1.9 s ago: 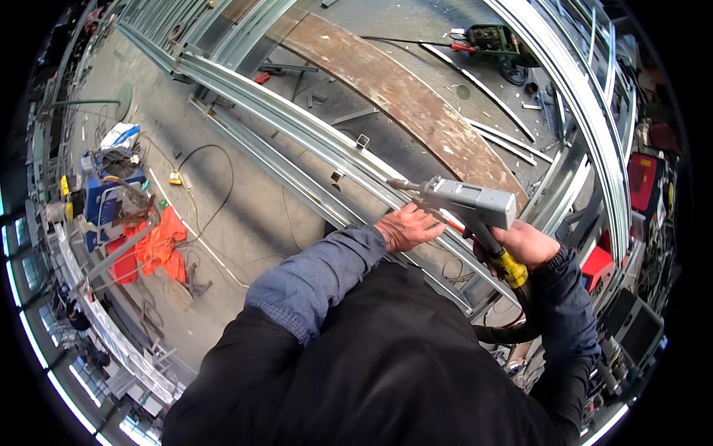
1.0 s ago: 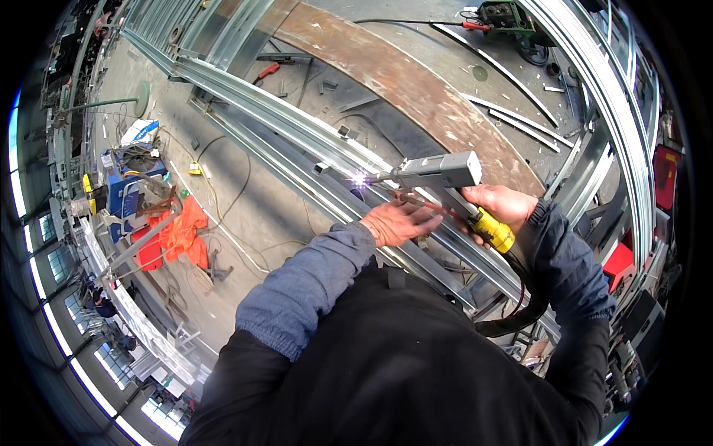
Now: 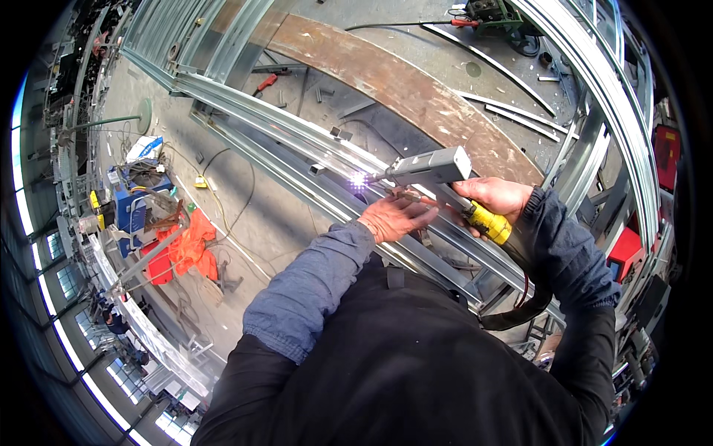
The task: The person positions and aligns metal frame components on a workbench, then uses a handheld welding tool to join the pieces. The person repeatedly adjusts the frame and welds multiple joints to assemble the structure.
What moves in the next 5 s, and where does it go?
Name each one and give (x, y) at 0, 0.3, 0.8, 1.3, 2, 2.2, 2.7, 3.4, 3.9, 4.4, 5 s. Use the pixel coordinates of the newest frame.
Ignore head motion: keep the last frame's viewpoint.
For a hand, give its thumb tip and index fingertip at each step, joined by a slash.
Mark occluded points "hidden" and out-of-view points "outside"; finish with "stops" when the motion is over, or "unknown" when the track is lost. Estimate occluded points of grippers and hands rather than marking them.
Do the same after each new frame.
handheld laser welding gun with yellow-taped grip: (432, 172) (463, 183) (529, 390) (530, 401) (535, 355) (531, 352) (529, 350) stops
long grooved galvanized steel rail: (340, 161) (343, 155) (459, 208) (459, 208) (479, 233) (480, 233) (480, 232) (492, 240) (483, 233) stops
left hand: (415, 221)/(435, 213) (414, 221)/(431, 209) (413, 213)/(432, 198) (469, 259)/(489, 249) (522, 293)/(532, 289) stops
right hand: (452, 182)/(445, 209) (484, 201)/(473, 228) (513, 403)/(520, 379) (513, 415)/(512, 405) (531, 372)/(537, 355) (529, 370)/(535, 352) (527, 368)/(532, 353) stops

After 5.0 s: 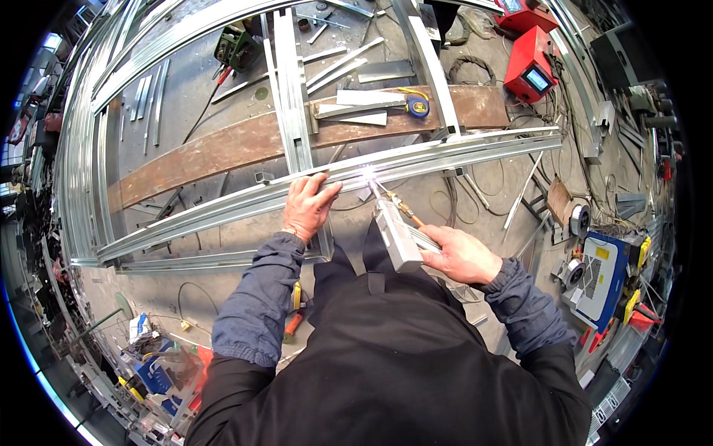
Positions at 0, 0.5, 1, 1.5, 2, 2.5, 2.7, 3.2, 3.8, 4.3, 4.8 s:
handheld laser welding gun with yellow-taped grip: (398, 235) (498, 205) (466, 135) (416, 125) (411, 125) (410, 125) (410, 126) (413, 129) (413, 128) (444, 113) (600, 186)
long grooved galvanized steel rail: (290, 191) (284, 193) (271, 195) (280, 196) (282, 195) (281, 195) (281, 194) (280, 194) (280, 192) (275, 193) (406, 159)
left hand: (334, 198)/(340, 185) (337, 198)/(335, 174) (340, 200)/(333, 178) (340, 210)/(334, 184) (337, 212)/(333, 186) (337, 213)/(331, 186) (337, 212)/(331, 185) (336, 210)/(329, 184) (335, 209)/(330, 183) (333, 205)/(326, 180) (441, 174)/(443, 148)
right hand: (420, 257)/(418, 233) (503, 248)/(486, 224) (494, 141)/(471, 150) (434, 112)/(447, 138) (429, 116)/(445, 140) (428, 116)/(444, 140) (428, 117)/(446, 141) (432, 124)/(442, 145) (432, 123)/(447, 145) (471, 114)/(467, 134) (606, 208)/(579, 188)

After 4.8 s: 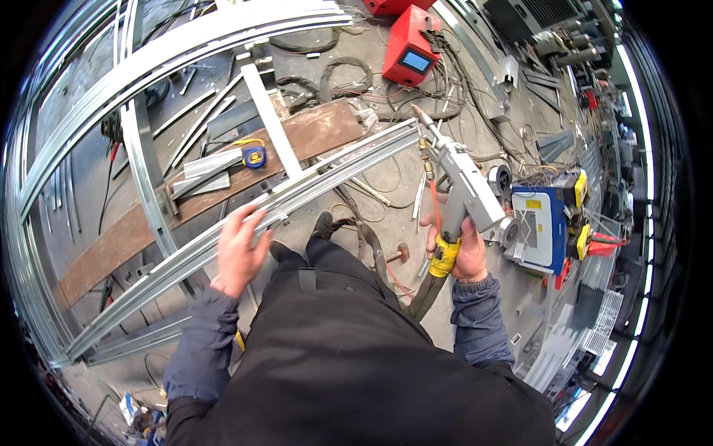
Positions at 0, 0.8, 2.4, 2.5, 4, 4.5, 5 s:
handheld laser welding gun with yellow-taped grip: (465, 187) (484, 190) (442, 181) (442, 182) (462, 185) (500, 176) (591, 83)
long grooved galvanized steel rail: (228, 235) (355, 150) (370, 142) (371, 142) (376, 143) (363, 152) (283, 195)
left hand: (269, 234)/(261, 211) (383, 156)/(380, 135) (381, 151)/(381, 141) (382, 153)/(380, 141) (382, 149)/(381, 142) (382, 155)/(382, 143) (385, 156)/(386, 144)
right hand: (473, 216)/(438, 195) (489, 208)/(460, 196) (442, 197)/(418, 191) (443, 197)/(418, 191) (462, 200)/(437, 190) (507, 194)/(480, 185) (603, 103)/(570, 100)

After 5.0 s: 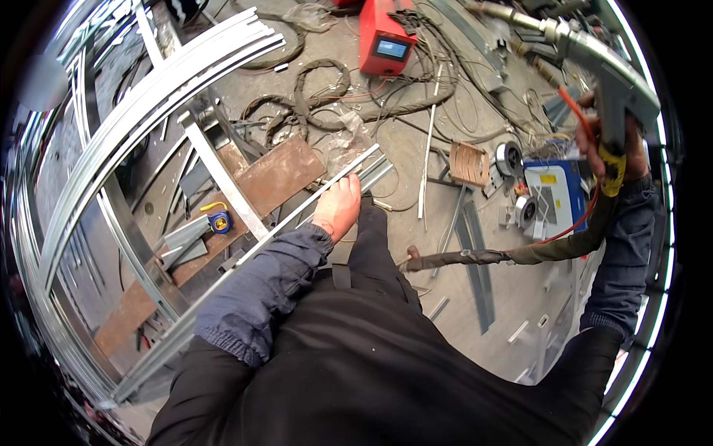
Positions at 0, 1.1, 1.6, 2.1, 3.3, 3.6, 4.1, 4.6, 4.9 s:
handheld laser welding gun with yellow-taped grip: (607, 78) (419, 117) (414, 122) (412, 122) (423, 120) (446, 76) (219, 316) (189, 406) (180, 377)
long grooved galvanized steel rail: (247, 262) (269, 252) (271, 256) (274, 255) (256, 270) (222, 296) (194, 276) stops
left hand: (351, 195)/(350, 181) (350, 204)/(347, 190) (354, 210)/(351, 197) (353, 211)/(351, 196) (352, 208)/(350, 191) (364, 213)/(355, 191) (386, 335)/(371, 290) (240, 385)/(232, 376) (209, 364)/(207, 356)
right hand: (627, 115)/(575, 104) (437, 100)/(443, 121) (431, 104)/(437, 124) (429, 106)/(438, 123) (443, 104)/(446, 119) (473, 73)/(447, 102) (263, 339)/(252, 327) (244, 383)/(227, 365) (238, 334)/(221, 324)

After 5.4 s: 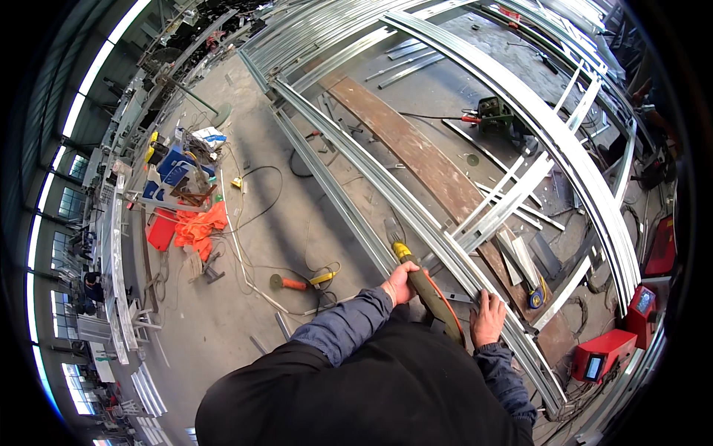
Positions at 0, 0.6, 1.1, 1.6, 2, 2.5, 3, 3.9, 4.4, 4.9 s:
long grooved galvanized steel rail: (414, 221) (414, 221) (414, 221) (414, 221) (414, 221) (433, 273) (446, 283) (459, 203) (500, 161) (539, 143)
left hand: (416, 267)/(424, 269) (422, 256)/(423, 256) (423, 255)/(422, 254) (346, 178)/(311, 151) (410, 251)/(430, 241) (392, 219)/(412, 208) (390, 217)/(408, 209) (455, 181)/(467, 177) (494, 122)/(497, 123) (434, 178)/(443, 160)
right hand: (474, 314)/(485, 292) (478, 310)/(489, 291) (483, 315)/(494, 293) (557, 357)/(591, 334) (453, 362)/(462, 352) (523, 385)/(537, 368) (525, 374)/(532, 365) (551, 381)/(559, 378) (556, 353)/(565, 349) (590, 269)/(598, 265)

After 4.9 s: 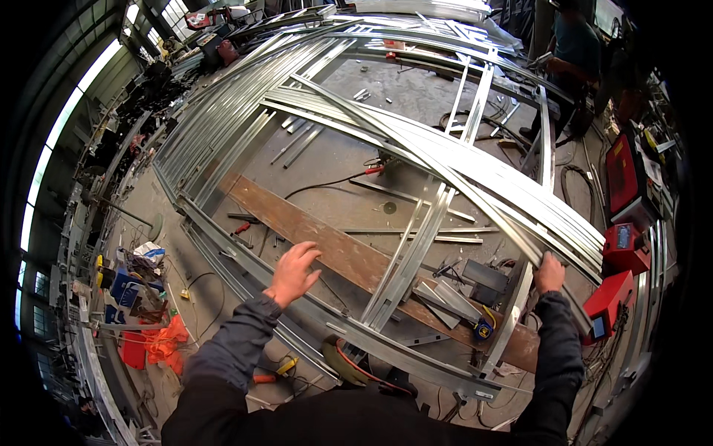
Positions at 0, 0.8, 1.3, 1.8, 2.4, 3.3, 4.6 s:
long grooved galvanized steel rail: (440, 168) (451, 105) stops
steel channel beam with small brackets: (317, 314) (317, 314) (317, 314) (278, 295) (280, 302) (325, 319) (327, 322)
left hand: (318, 272)/(320, 254) (311, 387)/(311, 381) (317, 356)/(315, 349) (310, 295)/(313, 284) (303, 297)/(301, 293) (288, 305)/(291, 300) (297, 348)/(300, 334)
right hand: (538, 268)/(544, 259) (460, 294)/(464, 289) (410, 350)/(412, 335) (411, 345)/(412, 339) (411, 353)/(411, 347) (394, 365)/(393, 355) (477, 230)/(480, 214)

